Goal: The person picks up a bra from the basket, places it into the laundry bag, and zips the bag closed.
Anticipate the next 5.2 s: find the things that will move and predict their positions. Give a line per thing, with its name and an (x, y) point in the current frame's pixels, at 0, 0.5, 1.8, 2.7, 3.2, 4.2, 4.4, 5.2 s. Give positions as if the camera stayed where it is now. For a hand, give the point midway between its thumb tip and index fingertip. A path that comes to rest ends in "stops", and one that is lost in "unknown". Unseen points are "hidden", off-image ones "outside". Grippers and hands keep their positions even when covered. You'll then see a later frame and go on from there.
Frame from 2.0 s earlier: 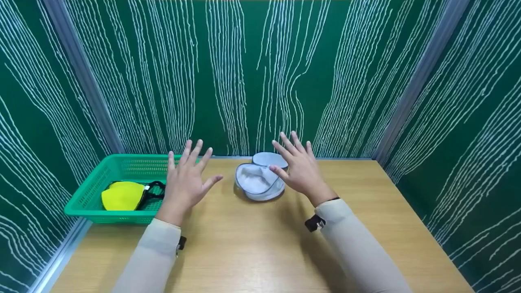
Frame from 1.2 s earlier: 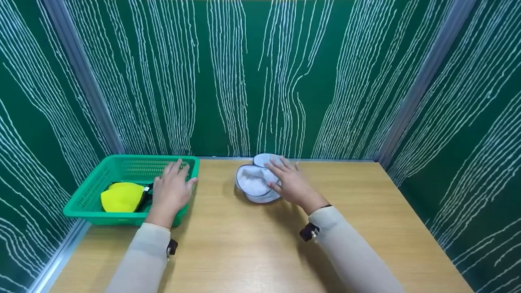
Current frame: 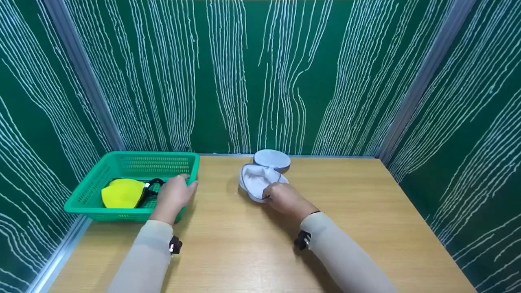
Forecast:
white mesh laundry bag: (261, 179) (263, 181) (255, 194) stops
yellow bra with black straps: (127, 194) (127, 194) (127, 194) (127, 194) (127, 194) (127, 194) (140, 192) (138, 194)
left hand: (204, 177) (203, 176) (203, 176) (203, 177) (203, 176) (157, 179) (140, 183) (139, 190)
right hand: (274, 198) (272, 203) (268, 220) (270, 225) (269, 222) (286, 190) stops

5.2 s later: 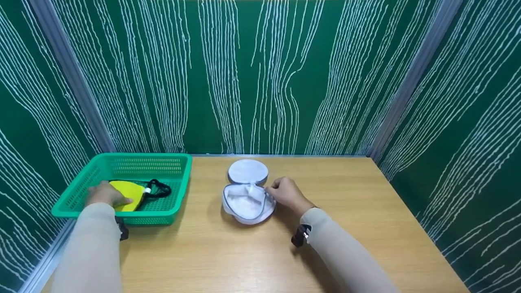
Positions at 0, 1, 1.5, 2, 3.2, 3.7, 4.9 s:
yellow bra with black straps: (129, 195) (131, 193) (132, 176) (147, 154) (233, 176) (241, 194) (242, 202)
left hand: (130, 192) (124, 188) (123, 171) (141, 145) (233, 158) (243, 174) (245, 184)
right hand: (277, 190) (277, 190) (277, 191) (276, 190) (275, 188) (274, 188) (275, 179)

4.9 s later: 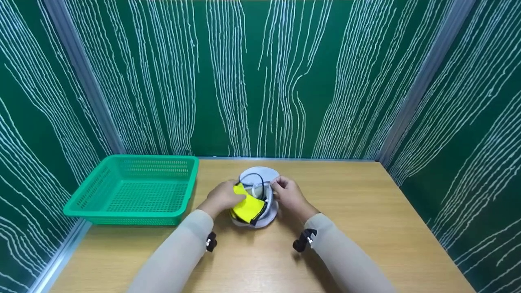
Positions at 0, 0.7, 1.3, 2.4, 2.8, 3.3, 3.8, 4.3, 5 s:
yellow bra with black straps: (248, 205) (247, 204) (242, 199) (246, 199) (247, 204) (251, 198) (249, 193) (247, 192) (252, 196)
left hand: (251, 187) (239, 199) (244, 193) (244, 177) (252, 201) (258, 207) (259, 196) (248, 179) (247, 181)
right hand: (281, 183) (280, 183) (247, 198) (258, 203) (259, 198) (261, 206) (268, 200) (262, 191) (287, 169)

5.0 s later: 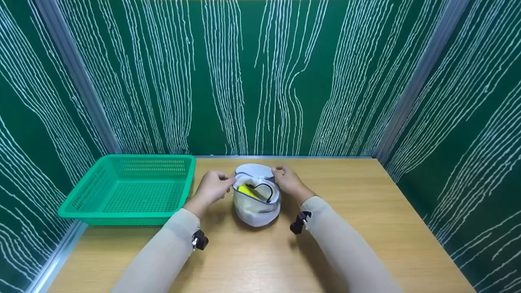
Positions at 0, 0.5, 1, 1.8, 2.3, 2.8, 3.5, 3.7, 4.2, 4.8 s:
white mesh laundry bag: (257, 200) (256, 200) (256, 201) (254, 200) (252, 199) (249, 200) stops
left hand: (245, 180) (241, 182) (241, 182) (238, 177) (235, 177) (230, 179) (240, 169) (246, 171) (250, 174) (256, 172)
right hand: (285, 167) (283, 170) (286, 166) (289, 156) (287, 158) (283, 172) (282, 190) (283, 191) (273, 178) (269, 172)

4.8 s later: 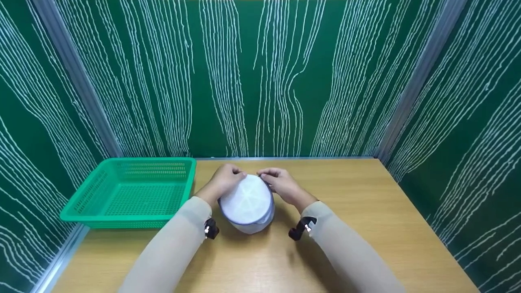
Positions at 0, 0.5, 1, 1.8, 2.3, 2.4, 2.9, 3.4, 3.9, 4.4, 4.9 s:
left hand: (256, 174) (257, 176) (254, 176) (244, 174) (243, 178) (245, 176) (262, 177) (260, 177) (254, 177) (244, 178) (240, 180)

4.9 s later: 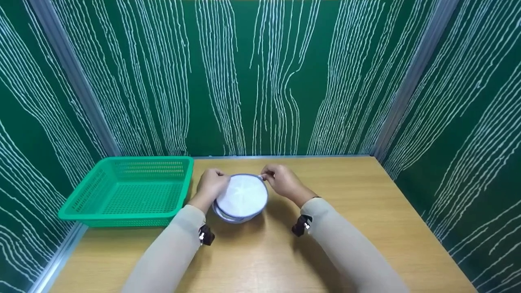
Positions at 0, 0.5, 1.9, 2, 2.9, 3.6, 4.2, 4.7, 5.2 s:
white mesh laundry bag: (240, 199) (244, 201) (241, 202) (239, 203) (242, 205) (245, 207) (243, 205) (245, 206) (246, 208)
left hand: (237, 178) (253, 173) (243, 176) (240, 177) (255, 173) (254, 173) (239, 177) (244, 175) (257, 173)

